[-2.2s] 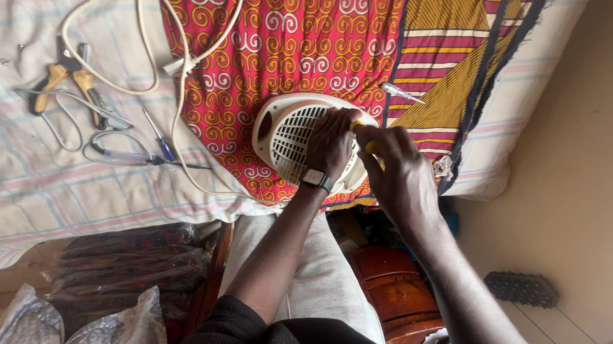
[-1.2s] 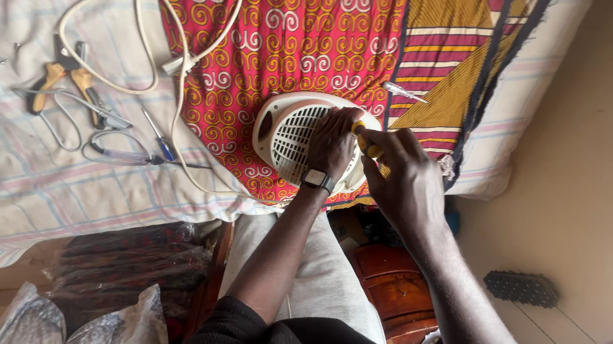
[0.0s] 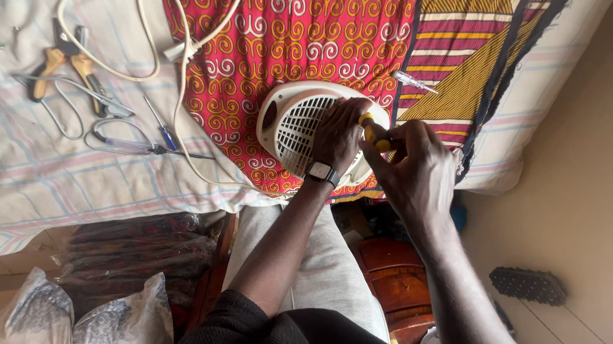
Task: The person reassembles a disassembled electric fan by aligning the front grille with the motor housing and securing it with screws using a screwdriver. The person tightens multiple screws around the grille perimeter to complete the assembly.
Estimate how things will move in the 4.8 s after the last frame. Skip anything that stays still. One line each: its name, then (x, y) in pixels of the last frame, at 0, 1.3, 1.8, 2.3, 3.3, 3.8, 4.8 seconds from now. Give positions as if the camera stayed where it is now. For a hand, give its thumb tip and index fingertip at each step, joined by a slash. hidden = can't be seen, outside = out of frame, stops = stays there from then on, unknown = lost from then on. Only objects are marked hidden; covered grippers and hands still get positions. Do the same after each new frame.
white electric fan: (318, 134) (321, 131) (320, 133) (315, 133) (306, 131) (303, 129) (316, 135)
yellow and black screwdriver: (372, 129) (377, 128) (379, 127) (374, 127) (354, 117) (347, 113) hidden
left hand: (359, 125)/(367, 102) (362, 125)/(368, 100) (360, 122)/(368, 101) (359, 122)/(367, 98) (353, 120)/(358, 101) (355, 114)/(359, 97) (302, 124)/(323, 111)
right hand: (368, 145)/(387, 135) (363, 153)/(378, 121) (360, 143)/(396, 114) (362, 145)/(391, 112) (352, 113)/(365, 119) (360, 97)/(354, 113) (326, 137)/(333, 127)

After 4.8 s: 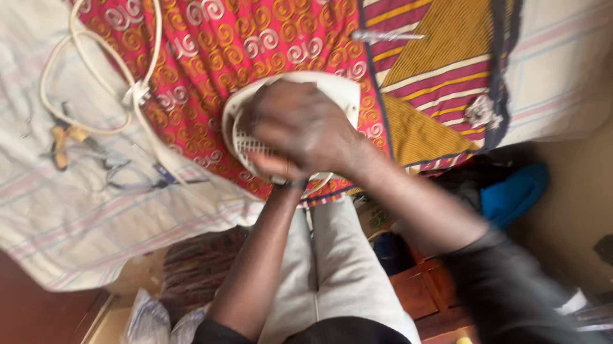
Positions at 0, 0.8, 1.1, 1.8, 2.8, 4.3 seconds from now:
white electric fan: (290, 126) (292, 116) (303, 104) (308, 126) (335, 102) (341, 101)
yellow and black screwdriver: hidden (281, 123) (279, 111) (330, 102) (422, 150) (432, 129)
left hand: (267, 120)/(292, 96) (311, 108)/(308, 94) (320, 103)/(311, 78) (313, 100)/(245, 68) (369, 92)/(300, 55) (373, 83)/(321, 57)
right hand: (246, 148)/(259, 130) (281, 143)/(264, 143) (254, 73)/(239, 66) (319, 100)/(324, 89) (416, 156)/(419, 151) (442, 145)/(440, 130)

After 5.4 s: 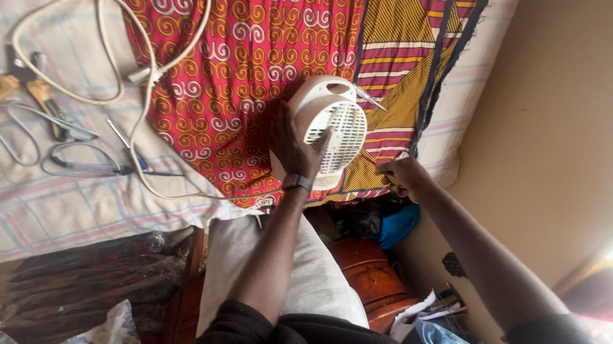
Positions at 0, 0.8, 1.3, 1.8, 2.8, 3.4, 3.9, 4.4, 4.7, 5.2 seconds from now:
yellow and black screwdriver: (388, 175) (383, 169) (377, 167) (378, 171) (380, 167) (377, 169) (378, 162) (374, 166) (384, 171) (381, 167)
left hand: (332, 130)/(286, 104) (327, 129)/(283, 106) (332, 133)/(290, 109) (329, 130)/(289, 107) (333, 128)/(293, 106) (330, 129)/(289, 106) (328, 128)/(288, 105) (328, 129)/(289, 106) (327, 126)/(289, 104) (292, 124)/(278, 105)
right hand: (379, 166)/(380, 175) (379, 180)/(380, 171) (380, 167)/(376, 172) (384, 182)/(376, 159) (377, 172)/(378, 171) (375, 170)/(374, 165) (381, 177)/(379, 160) (372, 169)/(370, 170) (378, 164)/(376, 154) (372, 171)/(379, 156)

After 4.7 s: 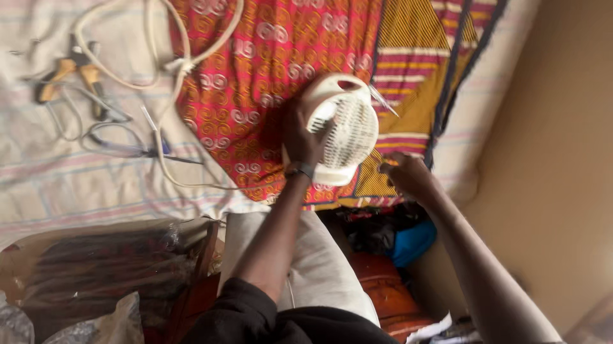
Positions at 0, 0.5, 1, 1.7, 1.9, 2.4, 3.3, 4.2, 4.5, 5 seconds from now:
white electric fan: (332, 129) (314, 133) (326, 130) (320, 128) (319, 126) (323, 134) (325, 133) (328, 133) (339, 127) (339, 127)
yellow and black screwdriver: (385, 166) (384, 166) (364, 152) (354, 154) (358, 162) (360, 149) hidden (375, 141) (372, 201) (313, 219)
small metal screw: hidden hidden hidden hidden hidden (8, 61) outside hidden hidden (296, 153)
left hand: (331, 122)/(296, 99) (298, 116)/(286, 99) (358, 139)/(344, 97) (345, 144)/(355, 94) (346, 146)/(344, 96) (284, 120)/(279, 114) outside (13, 68)/(2, 63) (258, 159)/(254, 150) (266, 157)/(265, 150)
right hand: (379, 159)/(378, 151) (374, 168)/(382, 155) (346, 162)/(358, 145) (347, 158)/(347, 148) (350, 160)/(348, 161) (348, 157)/(343, 152) (348, 150)/(343, 144) (355, 161)/(356, 155) (365, 210)/(373, 207) (314, 233)/(319, 219)

